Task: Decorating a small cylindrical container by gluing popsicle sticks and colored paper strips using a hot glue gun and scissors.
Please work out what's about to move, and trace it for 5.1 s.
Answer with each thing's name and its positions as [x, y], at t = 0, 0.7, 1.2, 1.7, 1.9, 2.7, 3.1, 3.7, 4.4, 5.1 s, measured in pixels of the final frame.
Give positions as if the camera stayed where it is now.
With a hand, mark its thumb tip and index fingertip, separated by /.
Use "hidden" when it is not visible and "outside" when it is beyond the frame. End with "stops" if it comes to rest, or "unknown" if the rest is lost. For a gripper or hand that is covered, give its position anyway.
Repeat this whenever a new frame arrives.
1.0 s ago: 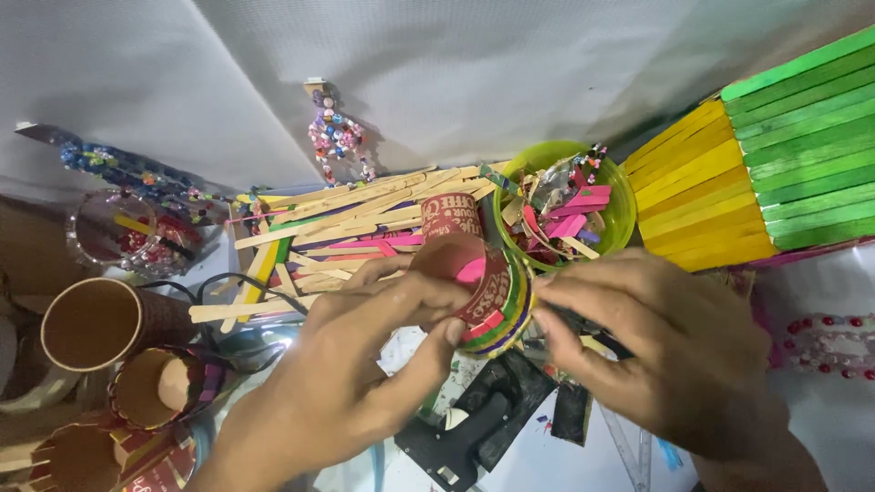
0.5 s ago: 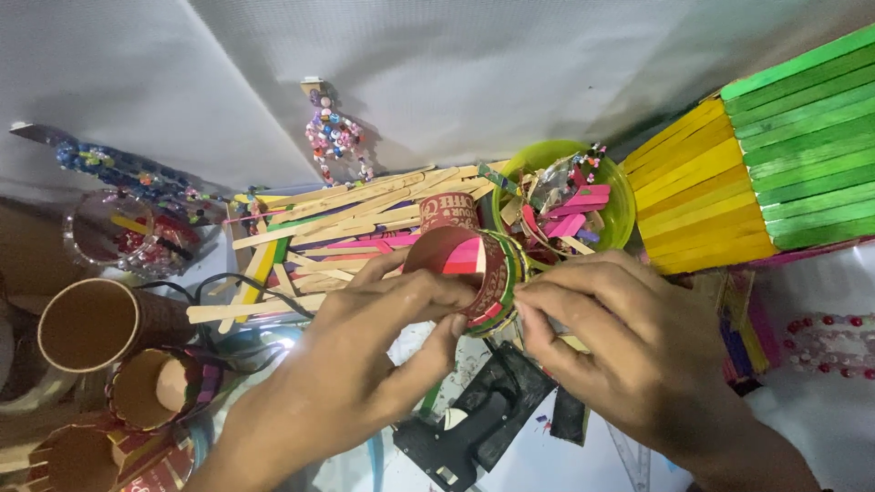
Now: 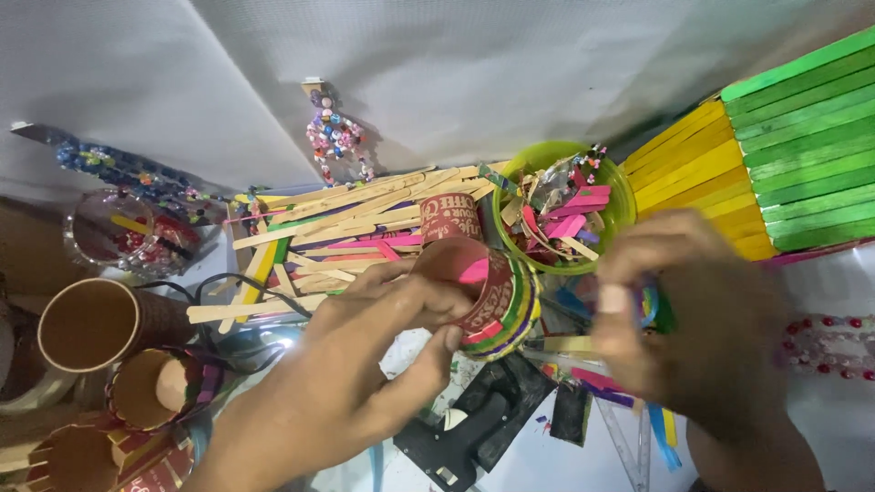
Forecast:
decorated red paper cup with colored bands: [479, 297] [468, 281] [458, 269] [447, 275] [446, 270] [448, 272] [445, 259] [474, 296] [482, 333] [471, 331]
left hand: [452, 337]/[457, 333] [439, 318]/[449, 302] [471, 325]/[484, 305] [443, 340]/[443, 312] [442, 333]/[438, 300] [462, 326]/[465, 305] [443, 321]/[441, 285] [458, 337]/[466, 326] [488, 365]/[497, 330] [455, 358]/[493, 302]
right hand: [596, 302]/[603, 308] [495, 352]/[522, 305] [520, 296]/[528, 305] [633, 287]/[634, 313] [540, 341]/[571, 344] [504, 300]/[520, 304] [550, 335]/[562, 331] [504, 334]/[535, 288] [513, 323]/[508, 306] [489, 365]/[497, 313]

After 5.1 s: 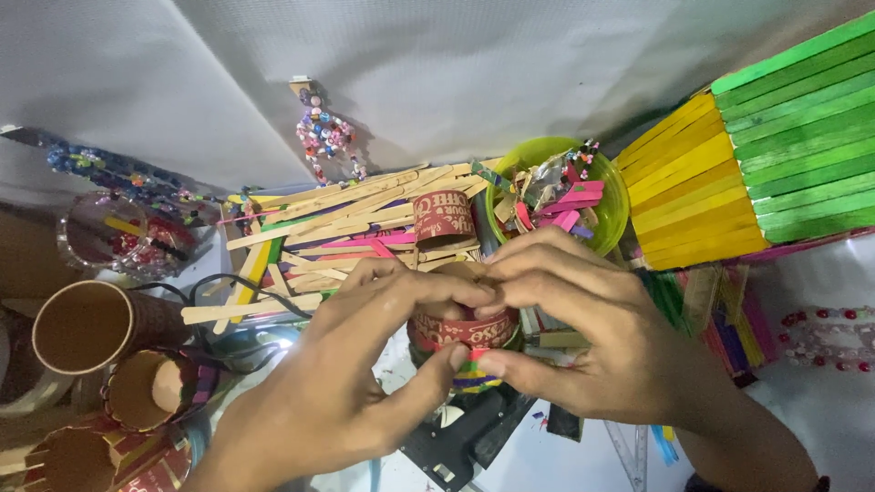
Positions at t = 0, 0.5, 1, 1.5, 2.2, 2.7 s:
decorated red paper cup with colored bands: [463, 328] [454, 333] [431, 315] [337, 255] [320, 240] [352, 256]
pink popsicle stick: [383, 250] [383, 250] [383, 250] [390, 255] [397, 259] [407, 254]
left hand: [448, 355]/[485, 298] [456, 355]/[478, 297] [431, 353]/[446, 287] [334, 281]/[330, 261] [300, 263]/[319, 261] [320, 267]/[367, 236]
right hand: [482, 362]/[490, 310] [485, 357]/[477, 316] [508, 339]/[511, 268] [474, 316]/[452, 289] [448, 295]/[424, 295] [426, 303]/[418, 293]

